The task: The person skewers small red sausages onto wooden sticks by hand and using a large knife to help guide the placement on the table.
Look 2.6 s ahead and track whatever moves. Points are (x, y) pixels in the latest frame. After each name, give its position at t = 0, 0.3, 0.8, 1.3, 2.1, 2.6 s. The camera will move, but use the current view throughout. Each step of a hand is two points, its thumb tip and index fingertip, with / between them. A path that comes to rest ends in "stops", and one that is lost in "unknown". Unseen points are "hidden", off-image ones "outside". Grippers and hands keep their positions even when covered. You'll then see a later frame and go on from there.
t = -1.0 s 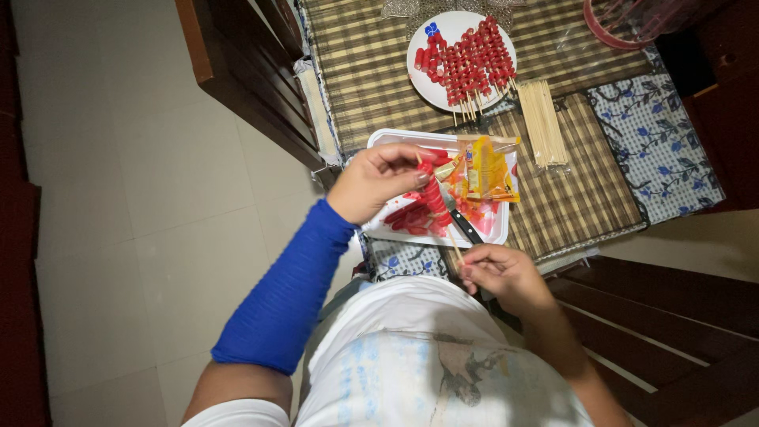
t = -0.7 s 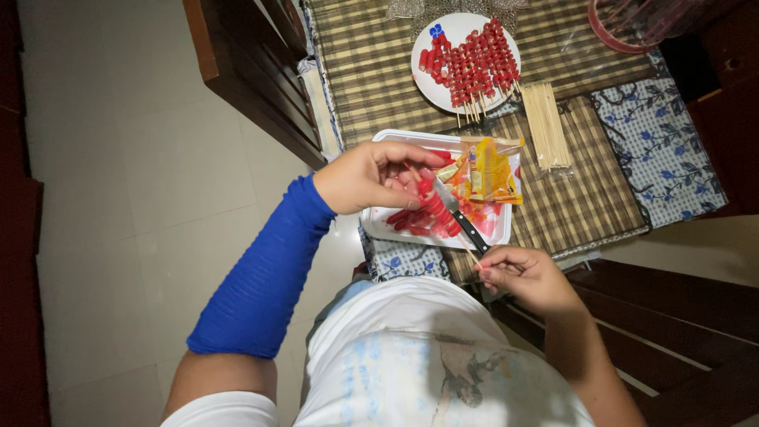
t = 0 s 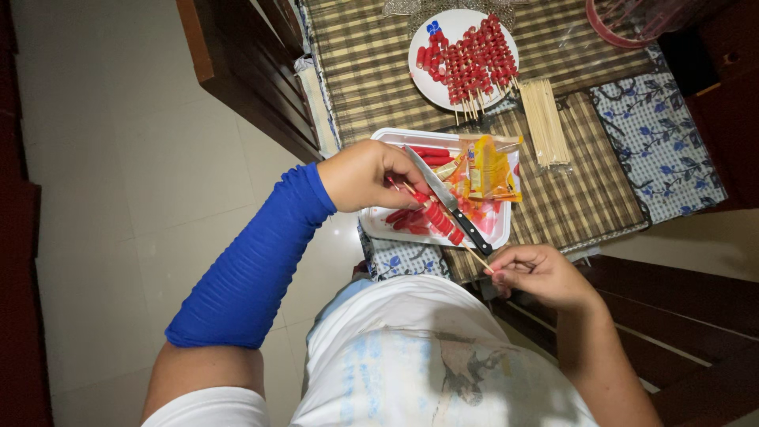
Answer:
wooden skewer with spiral-cut red sausage: (441, 219) (442, 222) (443, 222) (446, 221) (437, 200) (425, 200)
left hand: (413, 206)/(422, 193) (412, 209)/(420, 196) (415, 216)/(422, 195) (416, 211)/(424, 193) (407, 182)/(419, 167) (399, 176)/(410, 171)
right hand: (502, 276)/(493, 274) (504, 276)/(495, 274) (505, 275)/(497, 273) (508, 275)/(498, 272) (483, 263)/(479, 256) (464, 260)/(463, 253)

